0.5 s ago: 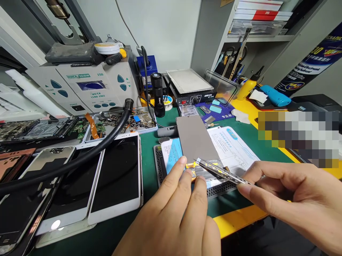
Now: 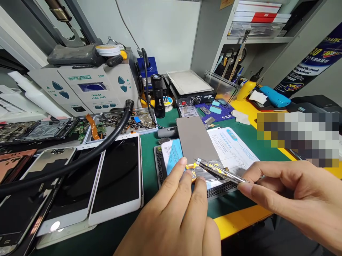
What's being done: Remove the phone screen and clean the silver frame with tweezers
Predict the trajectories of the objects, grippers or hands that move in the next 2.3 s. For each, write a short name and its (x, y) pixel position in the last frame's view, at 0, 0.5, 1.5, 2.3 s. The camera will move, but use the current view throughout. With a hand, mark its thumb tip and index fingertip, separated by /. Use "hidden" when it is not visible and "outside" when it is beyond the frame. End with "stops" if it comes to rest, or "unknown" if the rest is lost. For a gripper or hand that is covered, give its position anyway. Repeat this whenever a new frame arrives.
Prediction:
left hand: (197, 212)/(204, 214) (199, 211)/(204, 217) (202, 211)/(208, 195) (199, 211)/(209, 193)

